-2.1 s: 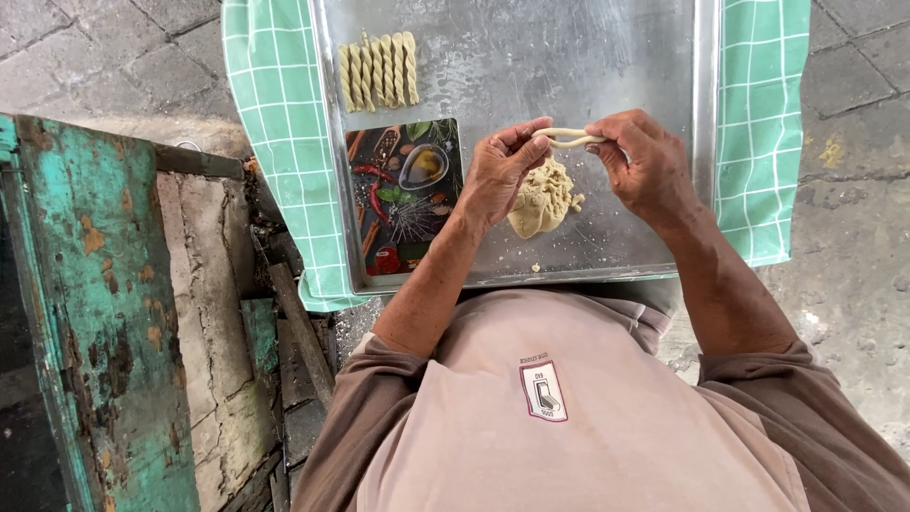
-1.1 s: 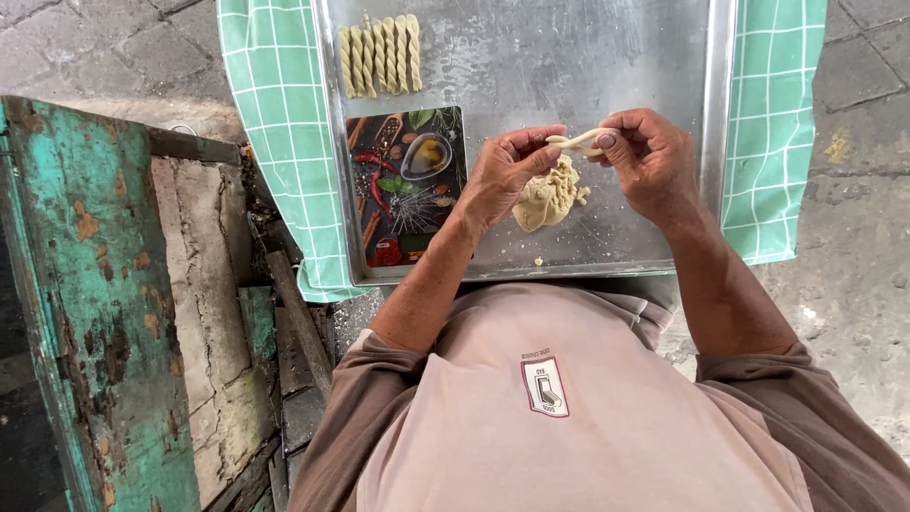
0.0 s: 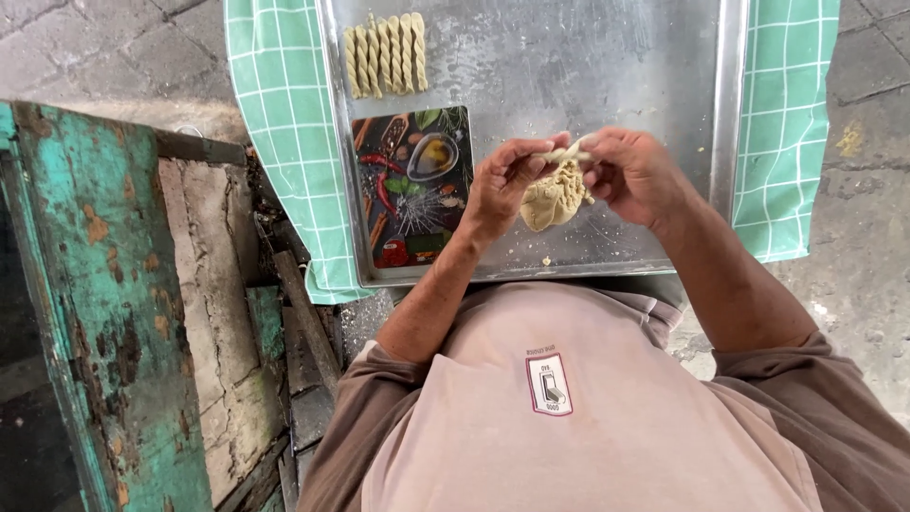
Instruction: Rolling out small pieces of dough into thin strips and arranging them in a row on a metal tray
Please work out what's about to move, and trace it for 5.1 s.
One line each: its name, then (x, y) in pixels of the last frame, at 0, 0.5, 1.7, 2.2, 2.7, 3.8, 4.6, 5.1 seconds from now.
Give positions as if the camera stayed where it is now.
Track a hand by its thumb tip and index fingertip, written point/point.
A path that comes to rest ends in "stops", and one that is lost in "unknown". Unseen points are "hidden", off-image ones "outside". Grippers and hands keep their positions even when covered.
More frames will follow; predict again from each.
twisted dough strip: (563, 154) (547, 147) (539, 149) (533, 145) (477, 104) (426, 42) stops
left hand: (543, 156)/(556, 142) (518, 145)/(529, 132) (509, 144)/(520, 136) (501, 141)/(513, 133) (458, 128)/(458, 116) (428, 80)/(428, 88) (425, 84)/(423, 82) (420, 93)/(401, 79)
right hand: (587, 142)/(590, 149) (565, 174)/(574, 146) (567, 151)/(572, 147) (561, 156)/(566, 144) (502, 84)/(497, 84) (435, 13)/(444, 25) unknown

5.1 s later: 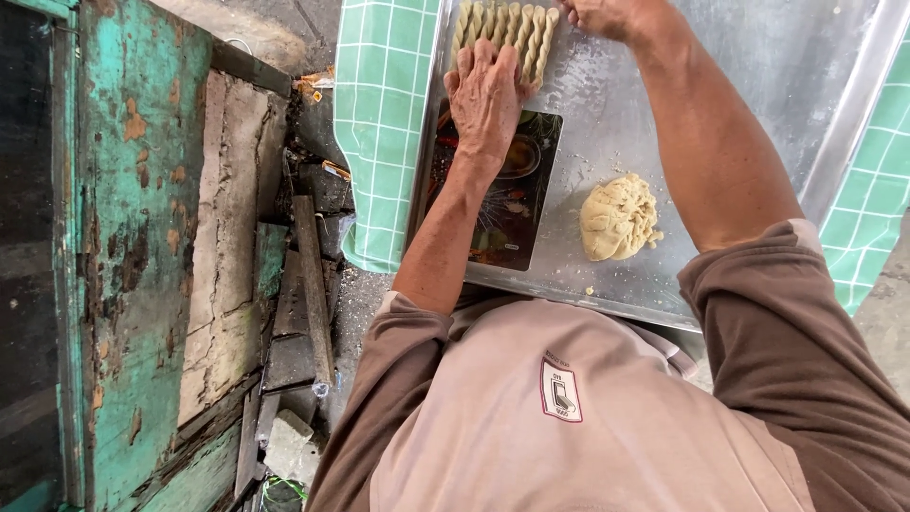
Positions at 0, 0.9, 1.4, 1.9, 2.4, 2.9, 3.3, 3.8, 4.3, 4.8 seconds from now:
twisted dough strip: (545, 46) (558, 60) stops
small dough piece: hidden hidden hidden hidden hidden hidden (639, 207) (663, 205) (648, 221) (646, 196)
left hand: (519, 94)/(508, 76) (479, 112)/(476, 114) (605, 423)/(649, 414) (719, 437)/(779, 433) (616, 260)/(635, 230) (617, 249)/(624, 225) (617, 249)/(622, 225) (656, 227)/(665, 180) (645, 221)/(635, 231) (649, 209)/(647, 187)
right hand: (578, 17)/(566, 28) (587, 105)/(549, 100) (634, 153)/(624, 144) (662, 218)/(657, 207) (628, 218)/(636, 207) (646, 235)/(641, 214) (648, 215)/(641, 203) (655, 219)/(667, 181) (648, 218)/(649, 191) (645, 206)/(651, 191)

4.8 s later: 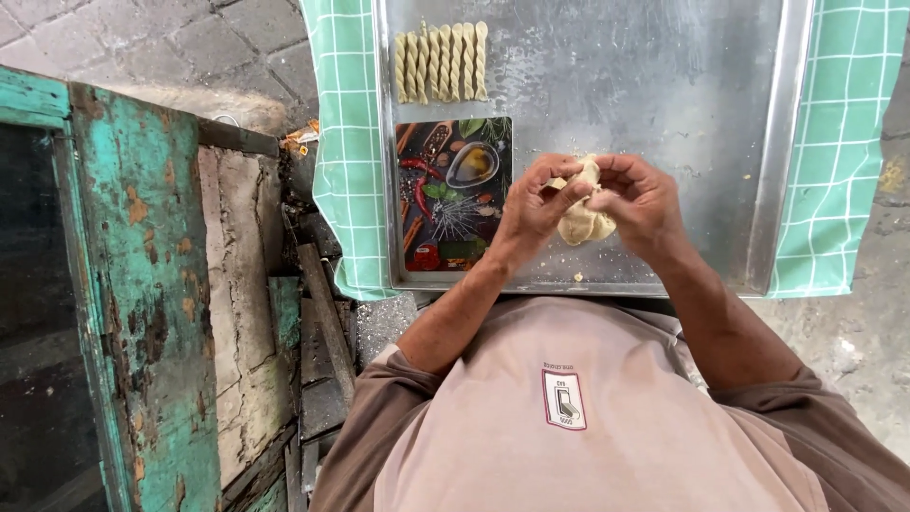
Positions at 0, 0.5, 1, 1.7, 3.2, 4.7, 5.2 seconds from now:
small dough piece: (587, 175) (581, 184) (575, 198) (451, 172) (502, 191) (418, 193) (417, 181)
left hand: (591, 187)/(586, 167) (569, 190)/(580, 175) (562, 196)/(570, 193) (406, 162)/(403, 141) (511, 208)/(507, 179) (434, 199)/(423, 180) (429, 185)/(413, 156)
right hand: (589, 185)/(594, 170) (592, 176)/(593, 172) (569, 203)/(574, 204) (594, 190)/(596, 168) (514, 189)/(514, 173) (513, 242)/(488, 244) (588, 196)/(589, 191)

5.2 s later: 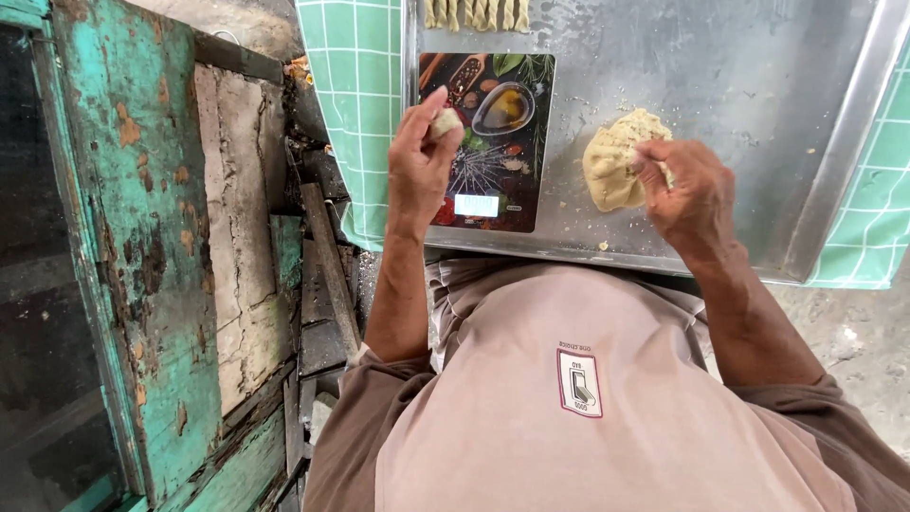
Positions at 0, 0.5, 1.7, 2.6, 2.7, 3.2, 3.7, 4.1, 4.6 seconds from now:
small dough piece: (445, 124) (476, 110) (479, 111) (578, 154) (588, 162) (598, 158) (598, 149) (541, 123) (470, 110)
left hand: (458, 129)/(443, 94) (458, 94)/(442, 53) (464, 113)/(457, 83) (567, 171)/(565, 159) (584, 183)/(578, 155) (600, 175)/(595, 137) (607, 163)/(598, 139) (545, 130)/(539, 114) (444, 101)/(436, 72)
right hand: (636, 158)/(638, 152) (674, 135)/(686, 115) (670, 129)/(671, 126) (604, 162)/(609, 143) (597, 167)/(603, 149) (604, 164)/(608, 150) (607, 157)/(612, 148) (631, 147)/(629, 146) (651, 149)/(652, 144)

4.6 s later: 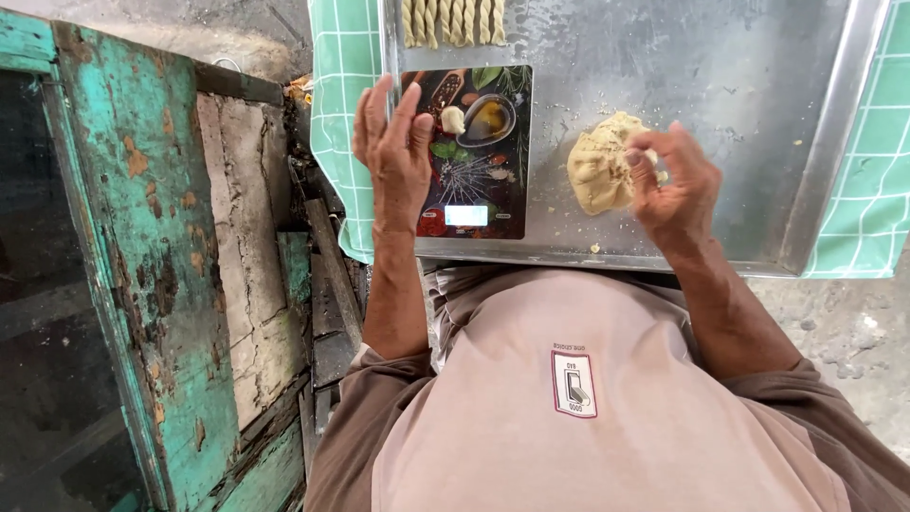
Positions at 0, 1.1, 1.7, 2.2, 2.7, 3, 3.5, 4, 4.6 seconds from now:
small dough piece: (452, 121) (455, 113) (591, 176) (620, 203) (608, 186) (616, 179) (619, 161) (636, 189) (631, 135)
left hand: (426, 115)/(417, 86) (456, 128)/(451, 101) (588, 187)/(584, 169) (621, 212)/(630, 178) (605, 194)/(603, 173) (607, 180)/(603, 190) (621, 165)/(618, 156) (626, 198)/(615, 192) (624, 138)/(623, 130)
right hand: (631, 149)/(632, 144) (645, 135)/(641, 132) (591, 180)/(594, 167) (614, 192)/(618, 205) (608, 183)/(604, 191) (605, 202)/(606, 161) (617, 177)/(628, 152) (618, 217)/(626, 182) (626, 150)/(629, 125)

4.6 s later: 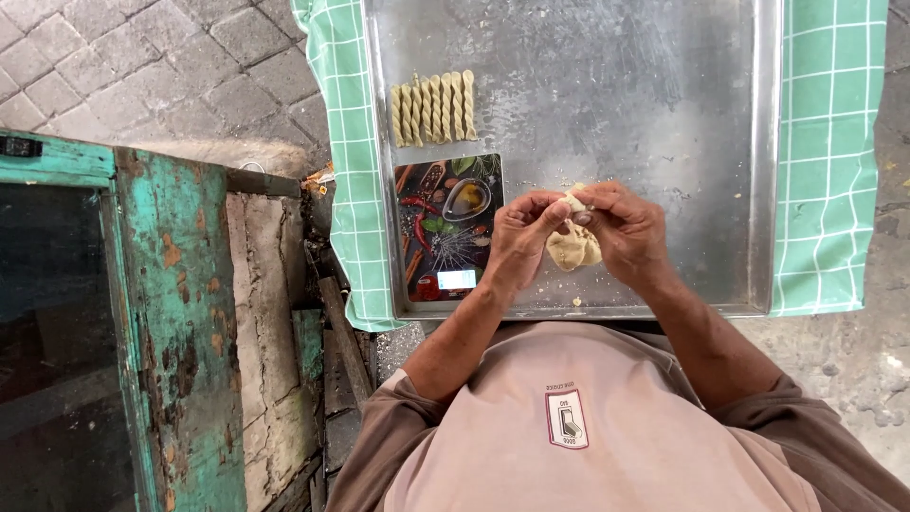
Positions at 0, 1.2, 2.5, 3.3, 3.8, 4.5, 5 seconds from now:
small dough piece: (574, 205) (573, 217) (594, 210) (584, 196) (586, 206) (589, 201) (591, 199)
left hand: (569, 208)/(570, 201) (562, 208)/(563, 217) (584, 216)/(592, 190) (574, 194)/(576, 181) (573, 196)/(574, 211) (587, 197)/(587, 199) (592, 203)/(588, 193)
right hand: (574, 217)/(574, 197) (573, 222)/(583, 211) (594, 206)/(611, 186) (598, 188)/(602, 183) (591, 207)/(591, 189) (587, 205)/(584, 219) (605, 192)/(604, 195)

